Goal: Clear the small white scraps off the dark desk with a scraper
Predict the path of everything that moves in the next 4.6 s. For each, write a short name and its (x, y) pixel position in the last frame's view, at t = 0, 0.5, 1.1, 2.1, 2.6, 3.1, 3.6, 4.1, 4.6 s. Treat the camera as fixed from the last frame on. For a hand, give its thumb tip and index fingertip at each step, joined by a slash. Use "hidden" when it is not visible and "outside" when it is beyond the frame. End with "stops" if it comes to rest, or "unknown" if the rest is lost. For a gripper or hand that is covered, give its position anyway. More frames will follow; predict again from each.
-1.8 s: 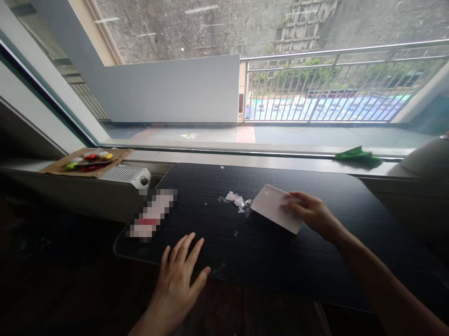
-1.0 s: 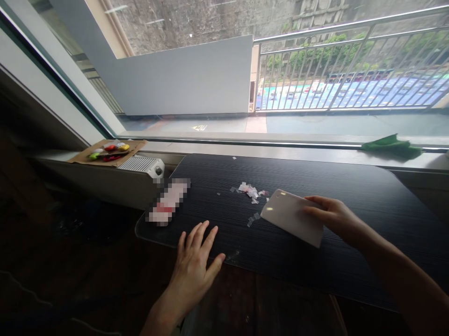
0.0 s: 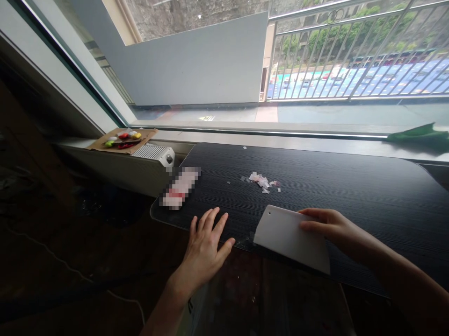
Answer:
white plastic scraper: (293, 238) (290, 265) (287, 234) (293, 181) (294, 186) (304, 198) (309, 199) (318, 199) (326, 205)
left hand: (227, 236)/(227, 215) (230, 237)/(228, 214) (230, 237)/(228, 215) (251, 190)/(254, 182) (255, 198)/(260, 190) (244, 201)/(248, 195) (254, 207)/(259, 202) (257, 207)/(260, 201) (234, 220)/(239, 212)
right hand: (298, 223)/(289, 220) (308, 263)/(291, 254) (295, 223)/(287, 220) (305, 179)/(301, 173) (306, 182)/(299, 175) (311, 194)/(302, 186) (316, 191)/(308, 184) (324, 192)/(315, 184) (338, 198)/(326, 190)

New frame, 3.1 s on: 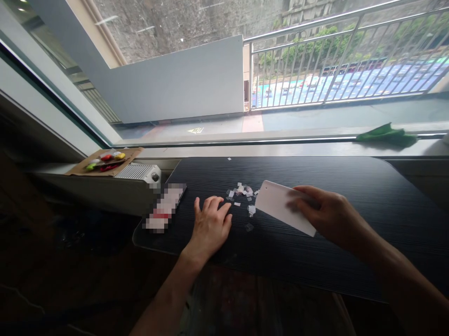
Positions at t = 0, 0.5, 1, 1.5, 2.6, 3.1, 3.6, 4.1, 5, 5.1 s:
white plastic scraper: (286, 206) (291, 206) (299, 206) (306, 211) (334, 226) (349, 239) (352, 252) (353, 237) (353, 272) (353, 267)
left hand: (230, 215)/(234, 207) (242, 220)/(246, 214) (244, 219)/(247, 212) (221, 237)/(226, 228) (250, 231)/(255, 221) (252, 249)/(262, 239) (273, 245)/(286, 235) (252, 227)/(259, 214) (214, 260)/(225, 243) (215, 261)/(225, 244)
right hand: (291, 202)/(284, 194) (296, 199)/(289, 192) (303, 199)/(295, 191) (315, 204)/(305, 196) (347, 223)/(332, 213) (361, 230)/(346, 219) (365, 240)/(348, 232) (366, 228)/(350, 220) (359, 258)/(344, 252) (360, 254)/(343, 244)

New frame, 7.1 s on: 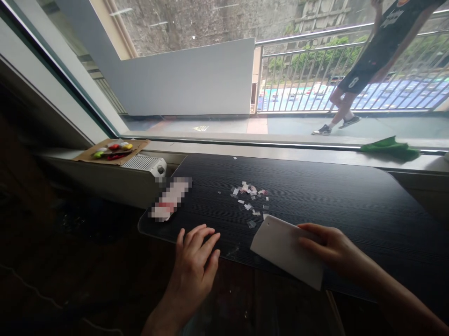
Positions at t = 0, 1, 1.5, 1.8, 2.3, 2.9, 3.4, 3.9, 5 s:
white plastic scraper: (288, 250) (284, 244) (280, 254) (271, 265) (301, 229) (308, 235) (290, 215) (291, 226) (342, 235)
left hand: (212, 249)/(222, 237) (210, 250)/(219, 239) (211, 250)/(220, 239) (209, 250)/(218, 239) (210, 251)/(220, 239) (231, 242)/(240, 231) (222, 246)/(232, 234) (218, 249)/(228, 236) (214, 253)/(223, 239)
right hand: (297, 238)/(289, 235) (293, 234)/(284, 229) (286, 242)/(278, 238) (282, 254)/(271, 253) (314, 227)/(305, 217) (323, 226)/(312, 219) (301, 212)/(292, 205) (300, 216)/(291, 210) (356, 229)/(344, 222)

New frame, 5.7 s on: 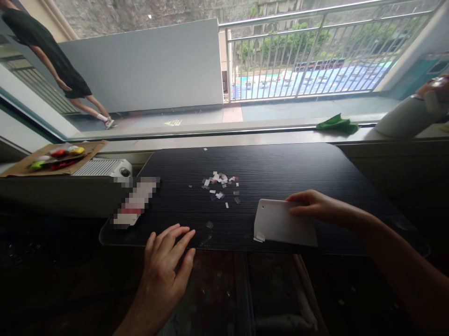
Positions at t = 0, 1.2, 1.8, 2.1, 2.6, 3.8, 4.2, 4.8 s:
white plastic scraper: (285, 222) (241, 186) (242, 214) (245, 208) (234, 223) (259, 213) (253, 200) (269, 214)
left hand: (187, 250)/(196, 233) (179, 248)/(187, 234) (185, 250)/(192, 232) stops
right hand: (288, 212)/(282, 213) (249, 183)/(242, 181) (246, 205)/(243, 203) (250, 198)/(247, 199) (238, 208)/(234, 211) (276, 212)/(264, 205) (266, 201)/(254, 199) (279, 202)/(276, 200)

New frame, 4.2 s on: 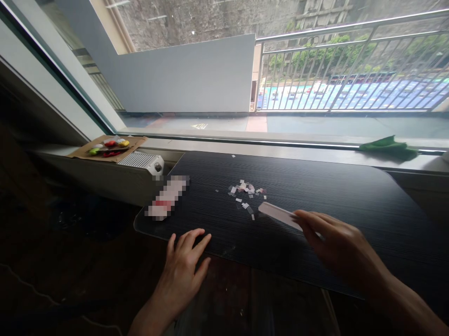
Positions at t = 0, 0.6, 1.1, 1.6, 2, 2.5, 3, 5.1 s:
white plastic scraper: (285, 217) (297, 235) (295, 239) (276, 256) (270, 276) (277, 213) (278, 209) (238, 182)
left hand: (200, 254)/(211, 235) (201, 254)/(212, 236) (201, 255)/(211, 236) (201, 256)/(212, 237) (201, 256)/(212, 236) (199, 257)/(212, 236) (198, 256)/(211, 236) (204, 238)/(211, 224)
right hand: (301, 222)/(286, 216) (312, 225)/(306, 220) (308, 228)/(300, 227) (285, 245)/(275, 241) (278, 262)/(267, 258) (292, 211)/(284, 206) (294, 209)/(280, 206) (250, 179)/(239, 180)

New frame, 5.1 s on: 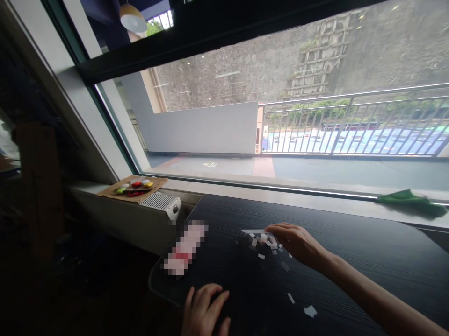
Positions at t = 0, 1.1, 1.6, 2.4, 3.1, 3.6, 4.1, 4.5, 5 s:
white plastic scraper: (258, 232) (283, 255) (290, 257) (265, 249) (288, 277) (313, 307) (297, 266) (328, 276) (333, 278)
pile of small white scraps: (262, 244) (265, 261) (264, 258) (261, 263) (269, 260) (276, 257) (271, 258) (275, 260) (275, 260)
left hand: (221, 306)/(229, 286) (218, 278)/(224, 266) (218, 276)/(218, 263) (219, 276)/(223, 265) (225, 278)/(225, 264) (219, 277)/(223, 266) stops
right hand: (271, 231)/(259, 230) (305, 260)/(288, 254) (299, 275)/(287, 271) (281, 269)/(270, 268) unknown

